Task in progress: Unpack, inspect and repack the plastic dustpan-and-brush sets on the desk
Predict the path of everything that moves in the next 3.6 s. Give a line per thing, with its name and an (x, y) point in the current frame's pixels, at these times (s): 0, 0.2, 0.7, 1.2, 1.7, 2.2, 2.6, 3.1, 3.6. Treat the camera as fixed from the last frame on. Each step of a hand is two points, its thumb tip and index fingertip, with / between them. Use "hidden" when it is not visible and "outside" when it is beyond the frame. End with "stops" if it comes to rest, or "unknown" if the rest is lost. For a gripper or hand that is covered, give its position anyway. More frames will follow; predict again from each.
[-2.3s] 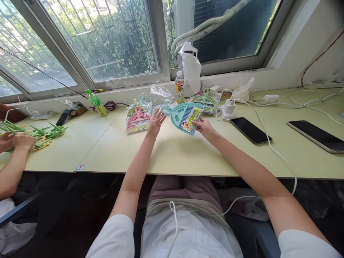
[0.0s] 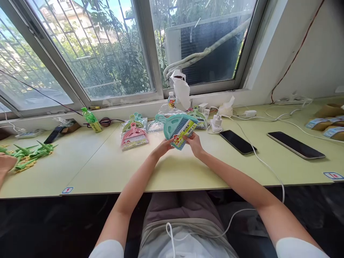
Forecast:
teal dustpan-and-brush set: (179, 130) (180, 129) (181, 129) (182, 131) (179, 136) stops
clear plastic bag: (175, 120) (176, 119) (177, 121) (176, 125) (175, 132) stops
left hand: (175, 138)/(178, 136) (175, 140)/(182, 138) (177, 138)/(178, 136) (163, 131)/(160, 129) (176, 140)/(174, 142) (174, 141)/(175, 142) (178, 145)/(183, 139) stops

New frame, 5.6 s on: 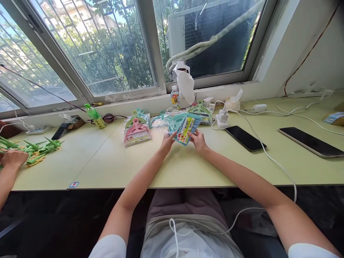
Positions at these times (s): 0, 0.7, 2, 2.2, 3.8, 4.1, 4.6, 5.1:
clear plastic bag: (178, 120) (178, 119) (182, 117) (185, 118) (182, 114) stops
left hand: (177, 131)/(174, 128) (173, 127)/(176, 127) (184, 136)/(178, 131) (186, 137)/(179, 132) (182, 140)/(181, 132) (182, 140)/(182, 129) stops
right hand: (187, 131)/(189, 129) (186, 132)/(187, 129) (188, 130)/(187, 131) (193, 127)/(194, 129) (193, 122)/(192, 127) stops

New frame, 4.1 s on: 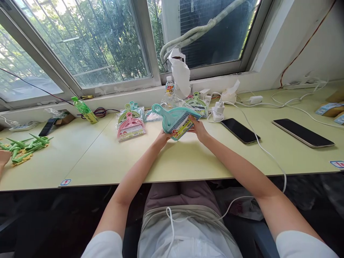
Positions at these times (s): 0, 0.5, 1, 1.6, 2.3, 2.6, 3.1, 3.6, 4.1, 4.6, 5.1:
teal dustpan-and-brush set: (178, 120) (176, 122) (178, 122) (177, 122) (180, 118) (181, 118) (181, 117) (179, 117) (182, 114) (182, 112) (179, 115)
left hand: (177, 134)/(176, 122) (175, 135)/(175, 123) (177, 134)/(177, 121) (176, 133)/(176, 122) (176, 129)/(179, 125) (177, 127)/(179, 124) (177, 128)/(173, 123) (175, 127)/(172, 122) (178, 126)/(181, 123) (176, 125)/(178, 120) (175, 124)/(173, 121)
right hand: (188, 116)/(187, 120) (185, 117)/(185, 121) (187, 117)/(187, 121) (188, 115)/(187, 120) (184, 123)/(187, 122) (185, 121)/(187, 121) (185, 121)/(188, 120) (184, 124)/(186, 121) (186, 121)/(188, 118) stops

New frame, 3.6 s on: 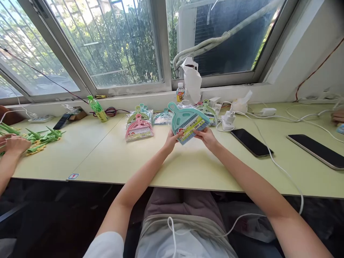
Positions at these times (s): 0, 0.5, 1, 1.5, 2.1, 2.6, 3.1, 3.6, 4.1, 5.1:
teal dustpan-and-brush set: (188, 123) (192, 120) (193, 118) (189, 121) (188, 122) (189, 122) (189, 122) (187, 124) (178, 128) (180, 131)
clear plastic bag: (189, 116) (192, 114) (193, 112) (190, 116) (189, 118) (189, 119) (190, 119) (187, 122) (178, 127) (180, 130)
left hand: (184, 133)/(180, 128) (187, 132)/(190, 129) (185, 131)/(187, 126) (184, 130)/(182, 127) (183, 130)/(179, 124) (186, 133)/(181, 127) (187, 134)/(181, 127) (184, 134)/(179, 127) (171, 133)/(172, 130) (170, 133)/(173, 132)
right hand: (193, 131)/(195, 127) (196, 127)/(198, 125) (196, 127)/(198, 124) (195, 128)/(196, 126) (191, 133)/(193, 129) (191, 132)/(193, 129) (191, 132)/(193, 129) (194, 131)/(193, 130) (199, 133)/(194, 125) (193, 139)/(187, 132)

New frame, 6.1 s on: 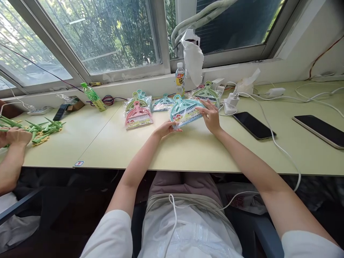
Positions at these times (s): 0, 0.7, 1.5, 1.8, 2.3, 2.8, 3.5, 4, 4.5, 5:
left hand: (178, 124)/(180, 121) (181, 124)/(181, 119) (176, 117)/(175, 117) (173, 116)/(174, 117) (176, 116)/(176, 116) (176, 117)/(174, 117) (174, 116)/(175, 118) (174, 117)/(173, 121) (173, 118)/(172, 118) (173, 117)/(172, 118)
right hand: (200, 111)/(195, 106) (198, 116)/(206, 106) (195, 116)/(196, 114) (196, 116)/(194, 113) (197, 115)/(196, 111) (191, 117)/(198, 110) (194, 114)/(197, 110) (195, 116)/(197, 117) stops

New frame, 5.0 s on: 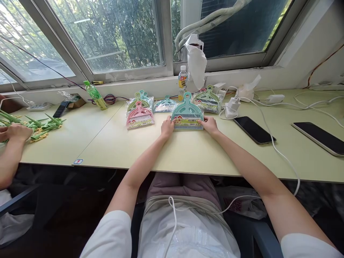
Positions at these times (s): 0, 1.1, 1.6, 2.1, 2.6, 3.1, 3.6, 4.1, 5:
teal dustpan-and-brush set: (188, 115) (188, 116) (205, 101) (204, 99) (204, 100) (204, 100) (204, 100) (205, 104) (205, 104)
clear plastic bag: (188, 115) (188, 116) (205, 101) (204, 99) (204, 100) (204, 100) (204, 100) (205, 104) (205, 104)
bagged pink dustpan-and-brush set: (140, 117) (140, 117) (140, 117) (140, 117) (140, 117) (140, 117) (140, 117) (141, 117) (170, 111)
left hand: (175, 119)/(174, 119) (184, 129)/(191, 128) (174, 120)/(176, 108) (177, 126)/(180, 119) (177, 125)/(181, 119) (177, 126)/(181, 121) (174, 122)/(176, 116) (134, 123)/(128, 120) (161, 110)/(161, 110)
right hand: (196, 120)/(198, 120) (196, 120)/(199, 120) (213, 104)/(215, 106) (213, 99)/(215, 100) (217, 103)/(221, 99) (216, 106)/(221, 100) (215, 108)/(219, 101) (186, 125)/(176, 120) (180, 125)/(171, 120)

